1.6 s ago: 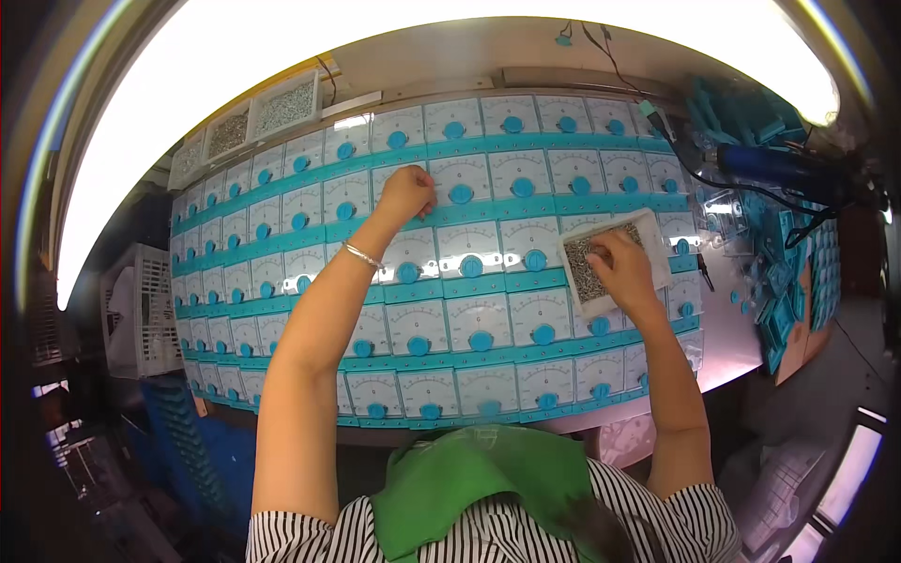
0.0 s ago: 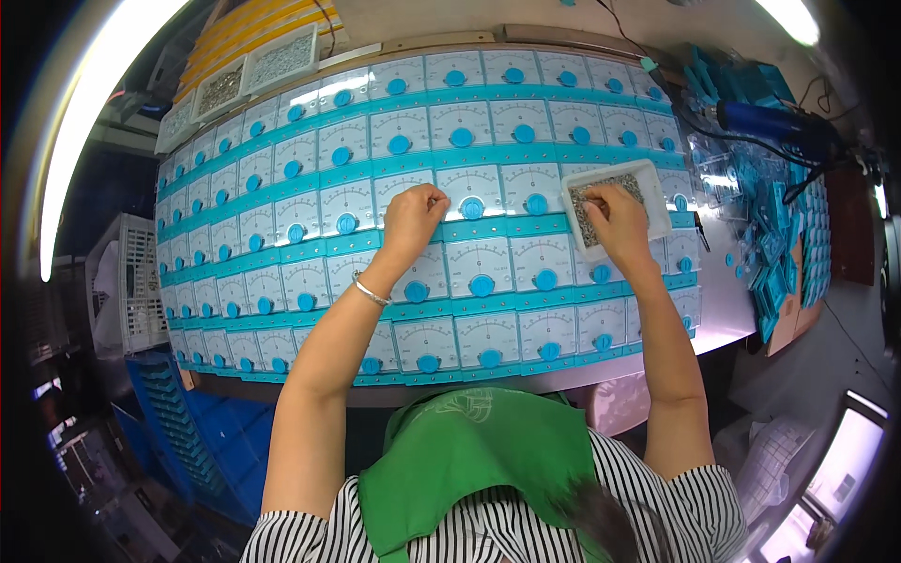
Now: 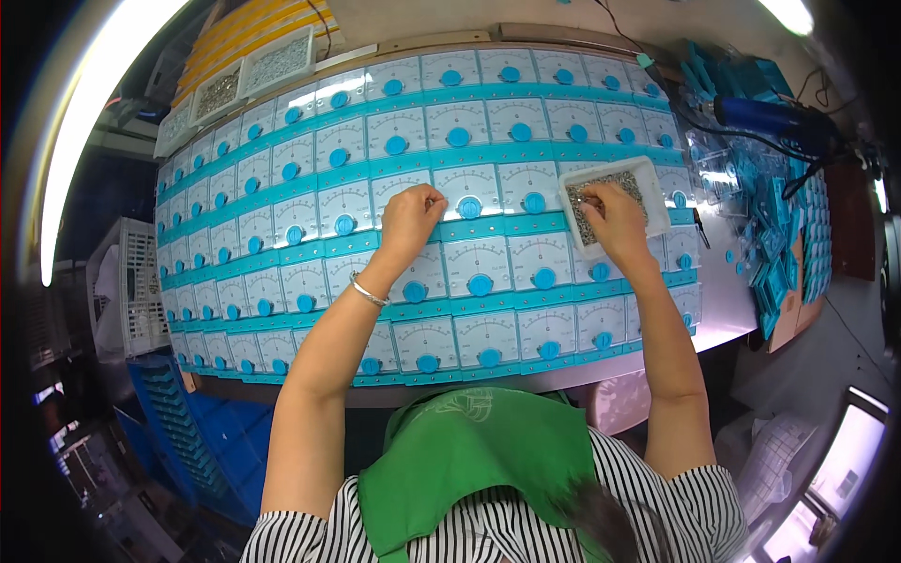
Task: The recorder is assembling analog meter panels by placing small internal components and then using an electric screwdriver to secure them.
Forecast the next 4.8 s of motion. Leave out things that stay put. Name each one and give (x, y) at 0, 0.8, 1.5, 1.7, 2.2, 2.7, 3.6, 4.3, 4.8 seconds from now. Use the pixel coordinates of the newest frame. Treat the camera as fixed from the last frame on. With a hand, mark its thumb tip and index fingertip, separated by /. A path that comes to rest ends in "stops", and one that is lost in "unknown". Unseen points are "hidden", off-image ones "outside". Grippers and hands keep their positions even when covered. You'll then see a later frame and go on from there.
left hand: (444, 204)/(438, 200) (445, 298)/(453, 297) (437, 291)/(439, 292) (453, 275)/(446, 273) (433, 290)/(436, 283) (451, 358)/(457, 355) (454, 346)/(450, 344) (459, 371)/(460, 367) (486, 361)/(487, 355)
right hand: (580, 208)/(582, 195) (521, 278)/(516, 270) (513, 273)/(513, 256) (527, 286)/(525, 269) (592, 217)/(591, 206) (592, 201)/(591, 194) (537, 339)/(535, 335) (518, 337)/(521, 334) (511, 336)/(515, 332)

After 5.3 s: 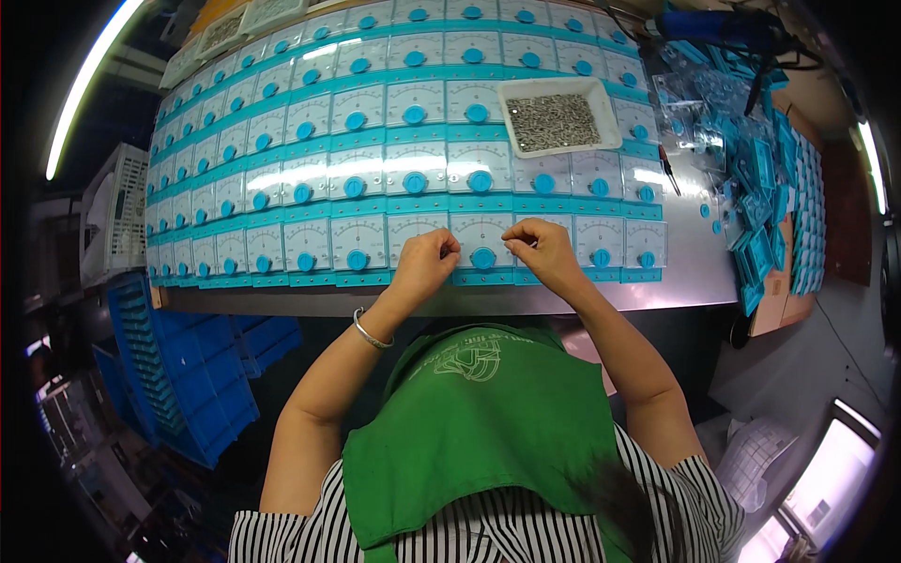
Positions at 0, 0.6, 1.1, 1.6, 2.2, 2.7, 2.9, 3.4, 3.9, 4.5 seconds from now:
white plastic tray of small screws: (558, 118) (558, 118) (558, 118) (558, 118) (558, 118) (558, 118) (558, 118) (558, 118) (554, 119) (651, 124)
left hand: (457, 255)/(453, 251) (455, 253)/(452, 246) (435, 221)/(440, 217) (440, 195)/(436, 199) (452, 180)/(443, 180) (429, 212)/(433, 210) (429, 217)/(433, 219) (423, 212)/(429, 219) (454, 189)/(456, 183) (447, 161)/(447, 163)
right hand: (507, 245)/(506, 240) (511, 257)/(511, 251) (548, 137)/(552, 131) (557, 117)/(562, 118) (518, 188)/(514, 181) (509, 182)/(510, 178) (510, 181)/(511, 179) (537, 186)/(541, 178) (595, 130)/(598, 134) (677, 142)/(689, 132)

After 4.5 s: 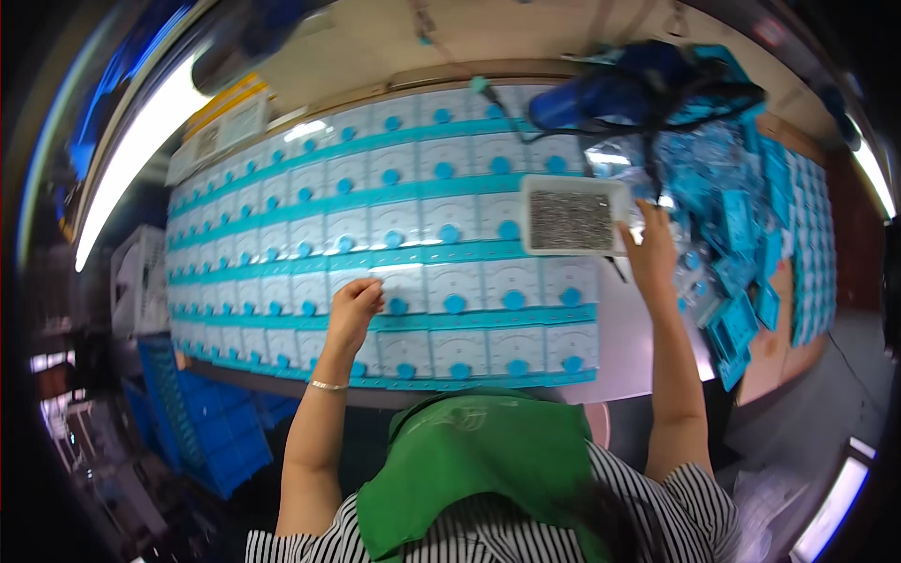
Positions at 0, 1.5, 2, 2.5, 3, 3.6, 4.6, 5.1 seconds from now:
left hand: (376, 284)/(380, 283) (399, 241)/(404, 250) (372, 236)/(375, 241) (357, 233)/(359, 237) (374, 181)/(372, 183) (383, 178)/(373, 184) (357, 226)/(361, 226) (357, 207)/(361, 208)
right hand: (616, 225)/(633, 209) (406, 244)/(408, 242) (432, 232)/(431, 229) (425, 237)/(427, 232) (563, 220)/(565, 211) (568, 223)/(571, 219) (426, 171)/(423, 171) (420, 171)/(421, 167)

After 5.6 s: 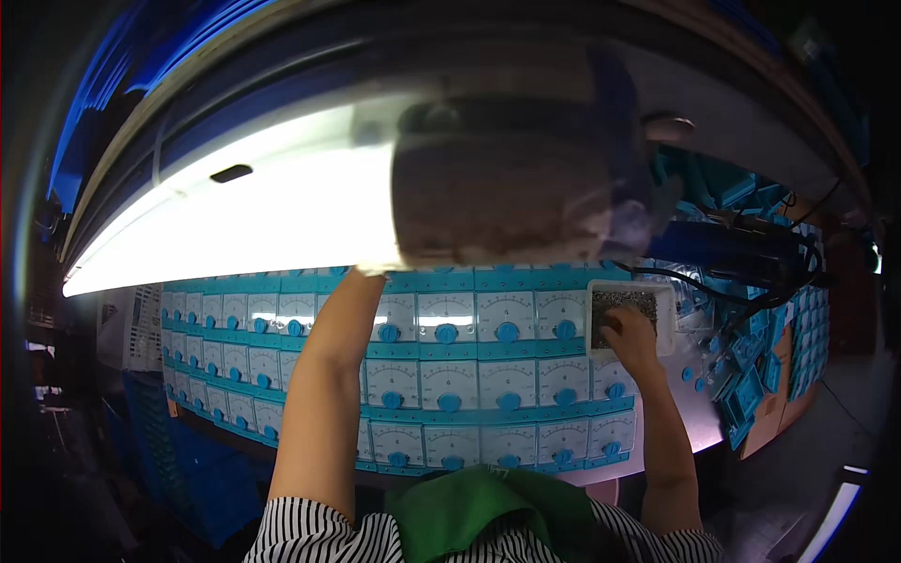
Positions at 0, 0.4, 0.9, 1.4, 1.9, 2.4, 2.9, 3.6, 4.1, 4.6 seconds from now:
left hand: (416, 197)/(413, 197) (417, 190)/(413, 190) (483, 260)/(482, 271) (470, 243)/(471, 251) (459, 192)/(453, 191) (443, 229)/(451, 225) (425, 274)/(430, 274) (474, 256)/(469, 252) (473, 258)/(467, 252) (450, 319)/(464, 322)
right hand: (607, 325)/(611, 319) (608, 312)/(610, 309) (497, 262)/(500, 261) (499, 256)/(499, 254) (514, 257)/(510, 252) (491, 201)/(485, 197) (481, 201)/(481, 196) (608, 312)/(610, 307) (567, 280)/(565, 276) (521, 196)/(521, 198)

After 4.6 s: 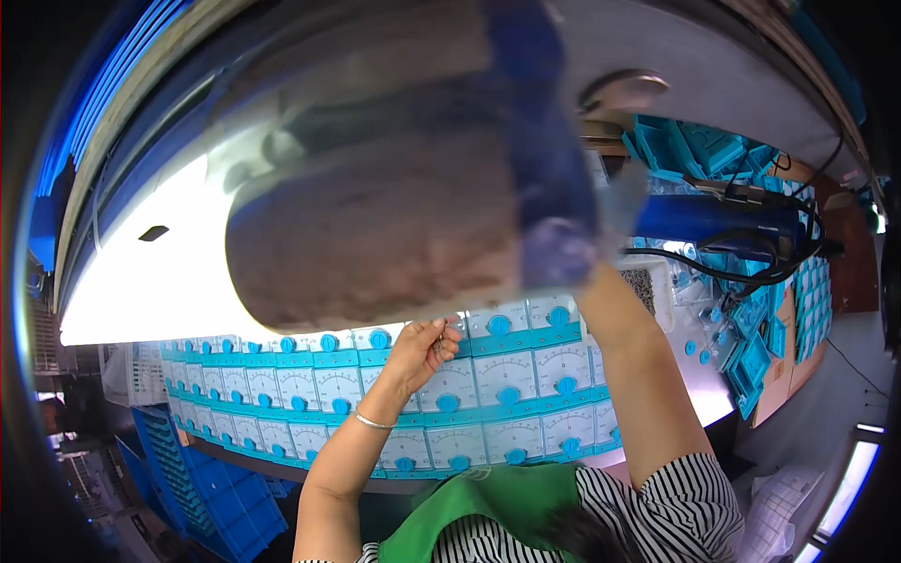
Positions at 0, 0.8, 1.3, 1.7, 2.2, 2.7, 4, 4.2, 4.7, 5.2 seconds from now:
left hand: (439, 318)/(453, 320) (477, 282)/(478, 282) (499, 241)/(496, 237) (502, 247)/(495, 238) (464, 311)/(474, 308) (499, 340)/(499, 348) (467, 321)/(459, 318) (466, 320)/(463, 317) (463, 373)/(469, 370) (460, 423)/(462, 422)
right hand: (499, 183)/(501, 185) (543, 281)/(541, 271) (607, 303)/(607, 299) (596, 301)/(599, 298) (579, 298)/(578, 298) (507, 344)/(509, 344) (587, 307)/(589, 295) (607, 292)/(608, 284) (561, 367)/(559, 364) (532, 374)/(533, 370)

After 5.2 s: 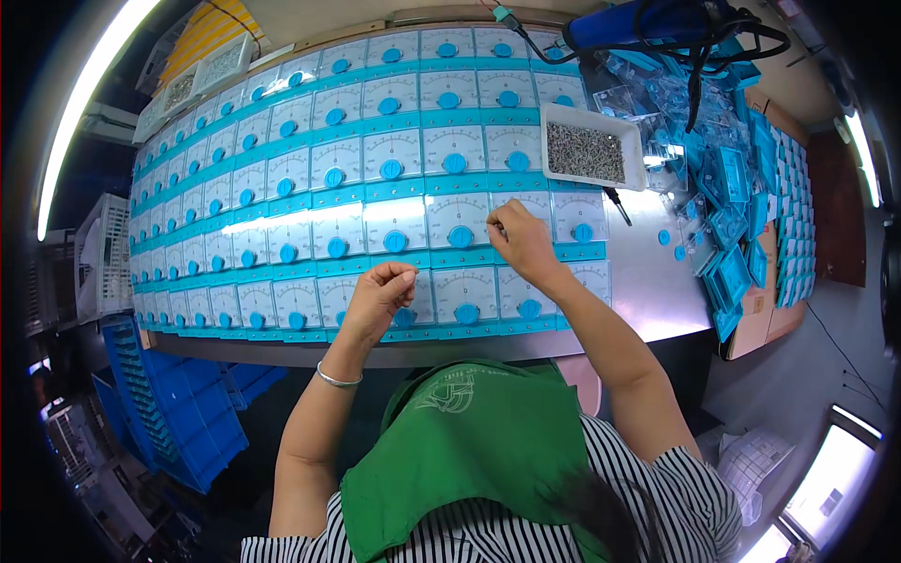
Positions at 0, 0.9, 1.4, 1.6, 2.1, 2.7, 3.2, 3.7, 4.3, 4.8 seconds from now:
left hand: (409, 272)/(412, 273) (429, 235)/(423, 234) (432, 236)/(423, 235) (425, 235)/(423, 241) (420, 313)/(420, 310) (437, 303)/(434, 298) (432, 302)/(442, 300) (479, 307)/(479, 309) (499, 314)/(494, 316) (490, 313)/(489, 310)
right hand: (490, 229)/(491, 224) (566, 154)/(566, 148) (524, 250)/(521, 243) (502, 309)/(500, 305) (496, 308)/(499, 304) (493, 303)/(498, 285) (569, 161)/(567, 155) (571, 138)/(570, 136) (557, 302)/(555, 299) (549, 296)/(553, 292)

